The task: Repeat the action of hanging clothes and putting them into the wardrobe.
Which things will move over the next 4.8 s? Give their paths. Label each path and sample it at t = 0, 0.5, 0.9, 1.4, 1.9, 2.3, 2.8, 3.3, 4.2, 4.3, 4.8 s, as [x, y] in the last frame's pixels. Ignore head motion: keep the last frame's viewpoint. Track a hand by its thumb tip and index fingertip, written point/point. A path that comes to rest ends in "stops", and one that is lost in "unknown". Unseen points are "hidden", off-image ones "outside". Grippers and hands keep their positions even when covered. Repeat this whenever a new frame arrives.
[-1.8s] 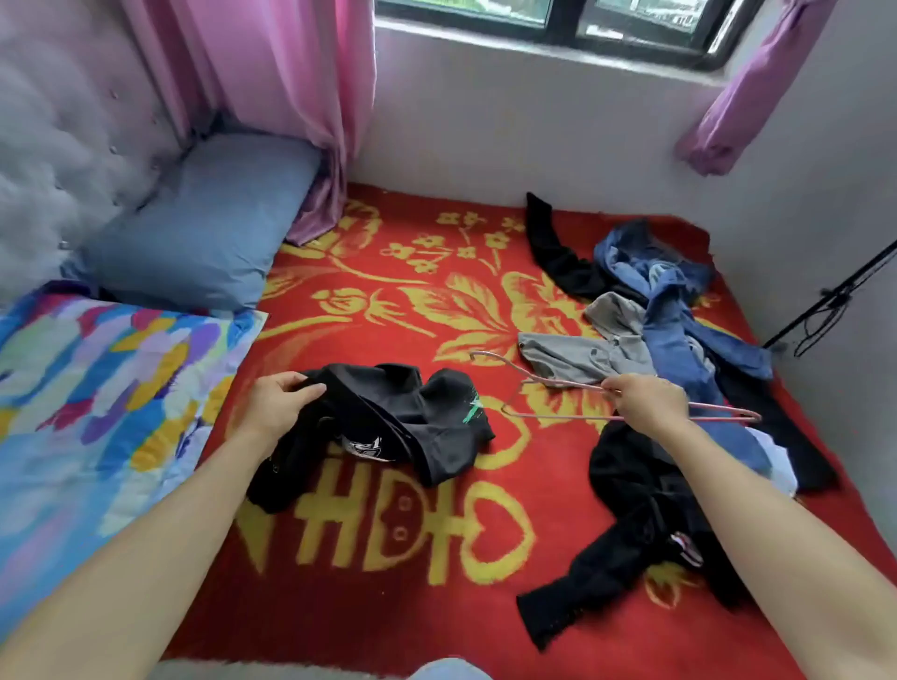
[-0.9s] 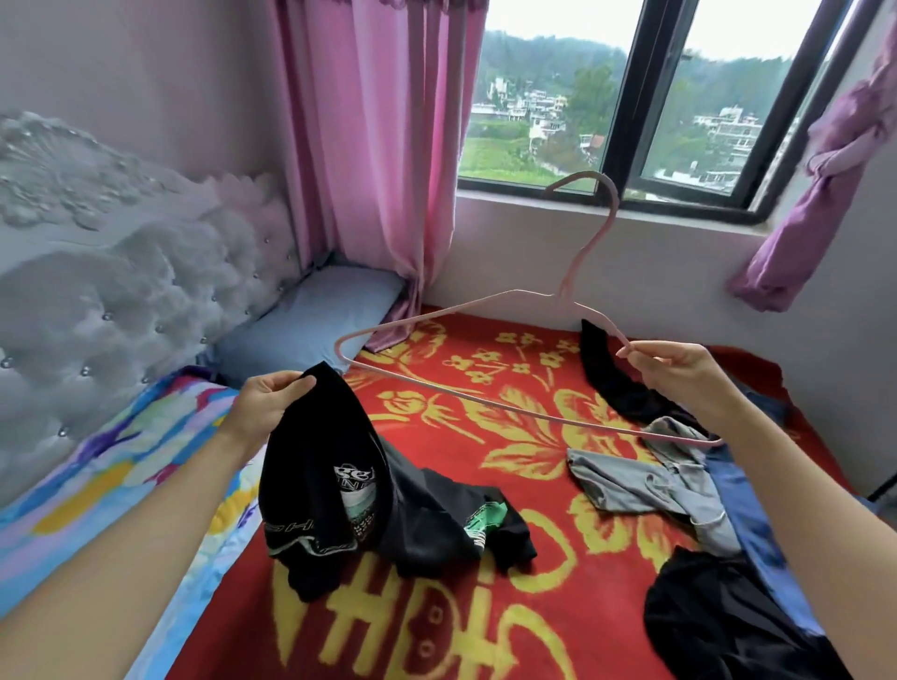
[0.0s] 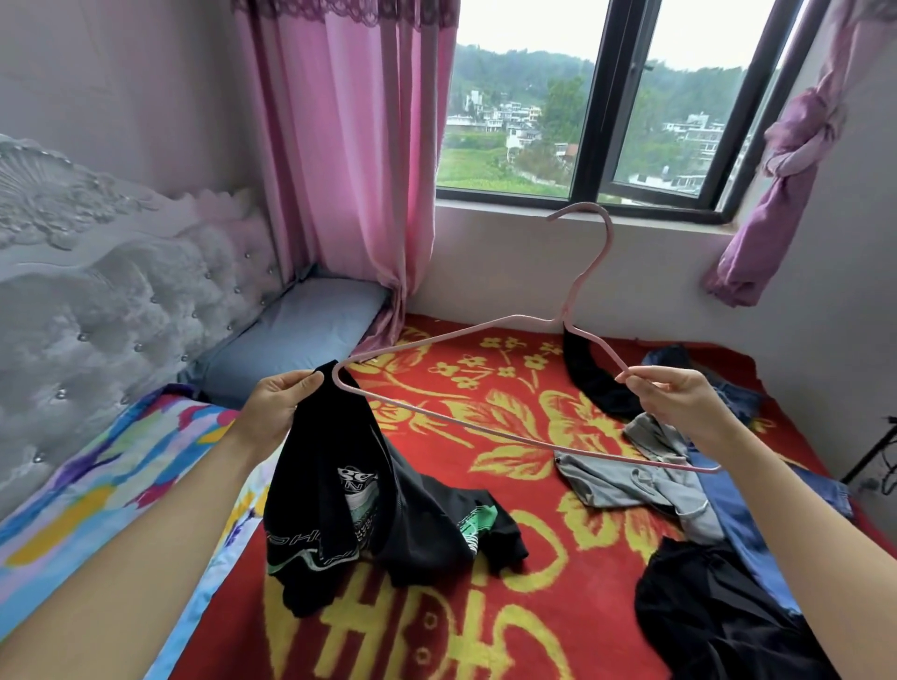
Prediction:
black printed sweatshirt: [376, 502] [374, 504] [372, 500] [373, 502] [357, 494] [339, 489] [347, 438] [433, 455] [386, 469] [338, 473] hidden
pink hanger: [544, 381] [563, 389] [569, 402] [543, 410] [428, 423] [396, 348] [332, 299] [434, 304] [394, 316] [342, 311] hidden
left hand: [330, 374]/[340, 381] [331, 368]/[347, 375] [336, 360]/[343, 368] [349, 369]/[358, 371] [397, 371]/[408, 360] [378, 310]/[385, 292] [296, 252]/[304, 251] [396, 253]/[407, 242] [238, 293]/[244, 307] [133, 313]/[144, 337] unknown
right hand: [617, 371]/[616, 379] [656, 398]/[633, 390] [663, 412]/[643, 405] [623, 423]/[608, 409] [491, 432]/[485, 433] [502, 381]/[498, 365] [535, 418]/[548, 415] [483, 308]/[514, 323] [369, 268]/[407, 298] [316, 237]/[362, 282] unknown

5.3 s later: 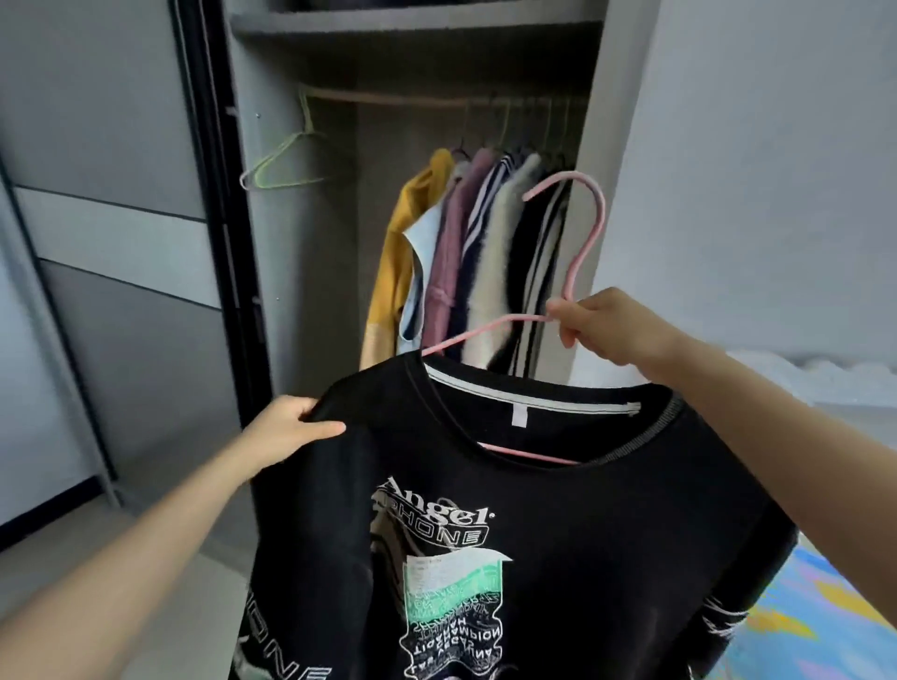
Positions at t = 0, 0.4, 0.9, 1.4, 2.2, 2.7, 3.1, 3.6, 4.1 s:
black printed sweatshirt: [512, 547] [304, 431] [272, 274] [294, 185] [325, 214] [259, 184] stops
pink hanger: [540, 372] [379, 319] [327, 229] [410, 156] [436, 160] [413, 156] stops
green hanger: [301, 158] [301, 158] [301, 158] [301, 158] [301, 158] [301, 158] [301, 158] [327, 155] [351, 165]
left hand: [344, 428]/[344, 425] [211, 410]/[207, 382] [200, 280]/[195, 261] [237, 191]/[211, 155] [231, 184]/[216, 155] [226, 185]/[212, 156] [216, 189]/[214, 161] [216, 189]/[216, 162] [293, 239]/[273, 198]
right hand: [543, 298]/[568, 349] [386, 271]/[393, 297] [346, 212]/[337, 204] [419, 137]/[420, 129] [450, 153]/[443, 142] [369, 142]/[383, 144] [259, 162]/[282, 179] [297, 160]/[293, 160] [341, 195]/[329, 193]

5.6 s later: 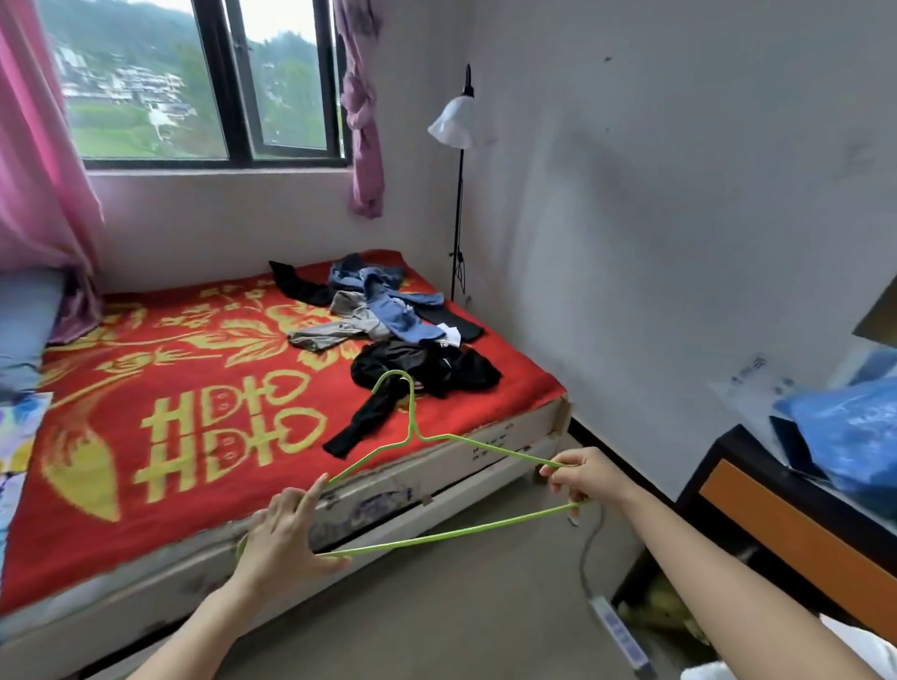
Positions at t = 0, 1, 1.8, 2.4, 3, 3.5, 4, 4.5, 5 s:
green hanger: [416, 484] [194, 420] stops
white collared shirt: hidden hidden outside outside outside outside outside [598, 289] [378, 270]
left hand: [344, 564]/[323, 473] [230, 425]/[192, 392] [422, 413]/[444, 391] [527, 505]/[562, 485] outside outside outside [557, 373]/[573, 302] [324, 283]/[296, 285]
right hand: [559, 480]/[546, 480] [339, 369]/[343, 360] [476, 463]/[492, 462] outside outside outside unknown

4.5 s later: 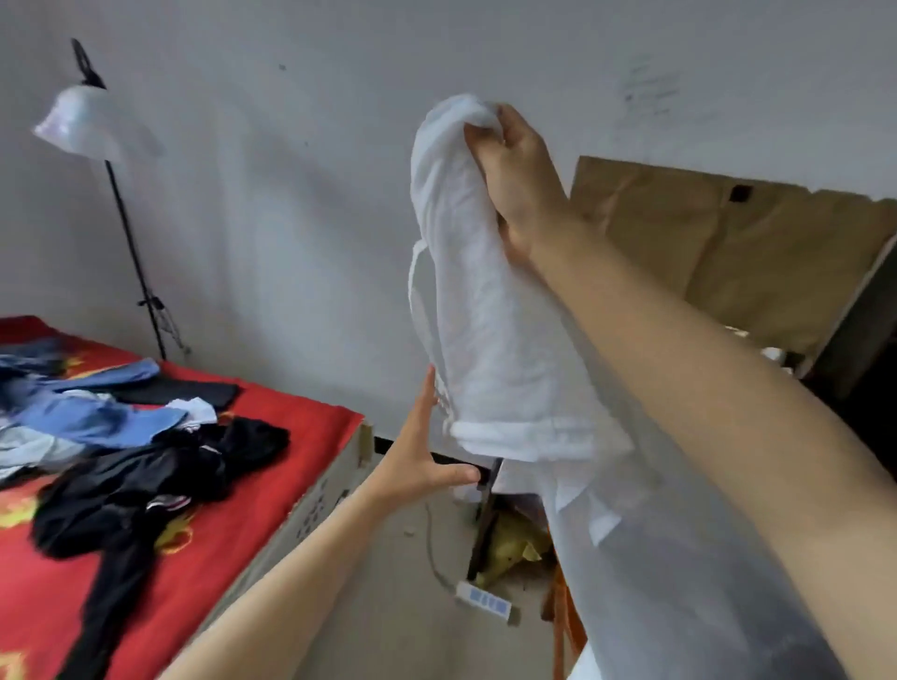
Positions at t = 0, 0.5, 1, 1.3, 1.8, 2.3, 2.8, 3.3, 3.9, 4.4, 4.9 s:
white collared shirt: [526, 365] [104, 412] outside outside outside outside outside outside outside outside outside
left hand: [494, 464]/[436, 362] outside unknown
right hand: [464, 134]/[456, 131] outside outside outside outside outside unknown

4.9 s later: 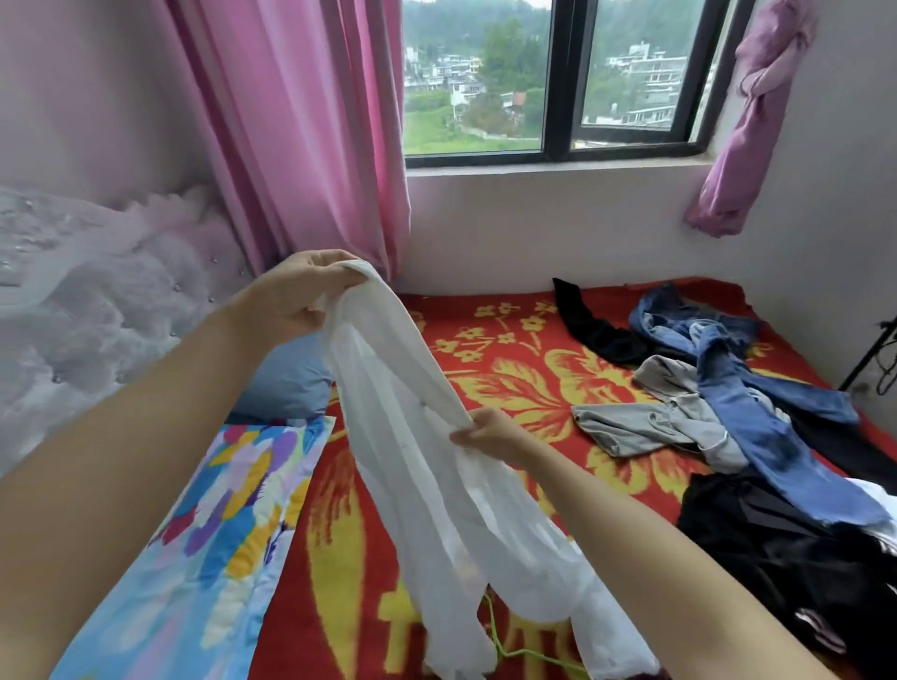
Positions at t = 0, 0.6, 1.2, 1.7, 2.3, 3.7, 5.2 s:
green hanger: [507, 659] [507, 659] [507, 659] [507, 659] [507, 659] [507, 659] [340, 352]
white collared shirt: [448, 491] [443, 465] [456, 459] [398, 456] [387, 474] [430, 556] [340, 453]
left hand: [368, 278]/[378, 283] [326, 391]/[353, 335] [279, 306]/[261, 268] [173, 297]/[166, 285] [257, 415]/[251, 417] [350, 630]/[342, 645] [334, 249]/[345, 238]
right hand: [455, 442]/[454, 446] [538, 304]/[539, 302] [542, 329]/[595, 321] [486, 347]/[506, 345] [505, 348]/[505, 347] [538, 667]/[529, 659] [479, 294]/[460, 310]

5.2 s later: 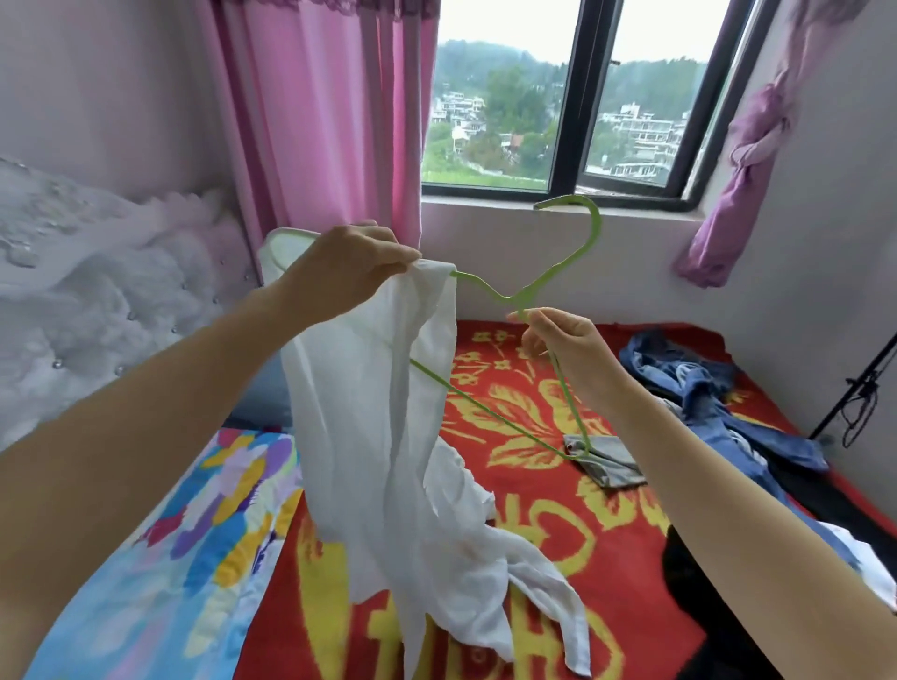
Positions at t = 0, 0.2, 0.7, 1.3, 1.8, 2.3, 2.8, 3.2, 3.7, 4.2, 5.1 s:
green hanger: [491, 344] [489, 269] [475, 194] [432, 138] [368, 140] [398, 267] [418, 229] [398, 185] [439, 155] [424, 206] [431, 280]
white collared shirt: [392, 449] [372, 432] [353, 395] [312, 372] [330, 385] [403, 401] [391, 386] [403, 351] [421, 341] [431, 357] [408, 411]
left hand: [408, 261]/[414, 252] [377, 206]/[384, 188] [361, 136]/[359, 113] [302, 114]/[300, 89] [238, 131]/[235, 101] [295, 229]/[311, 216] [323, 210]/[324, 210] [285, 175]/[287, 180] [298, 239]/[310, 176] [376, 173]/[375, 166] unknown
right hand: [527, 314]/[509, 326] [631, 329]/[610, 332] [445, 365]/[461, 373] [391, 388]/[411, 371] [480, 374]/[482, 387] [588, 224]/[589, 240] [482, 265]/[489, 280] [521, 183]/[549, 198] [561, 153]/[590, 183] [549, 193]/[590, 216] [536, 248]/[588, 255]

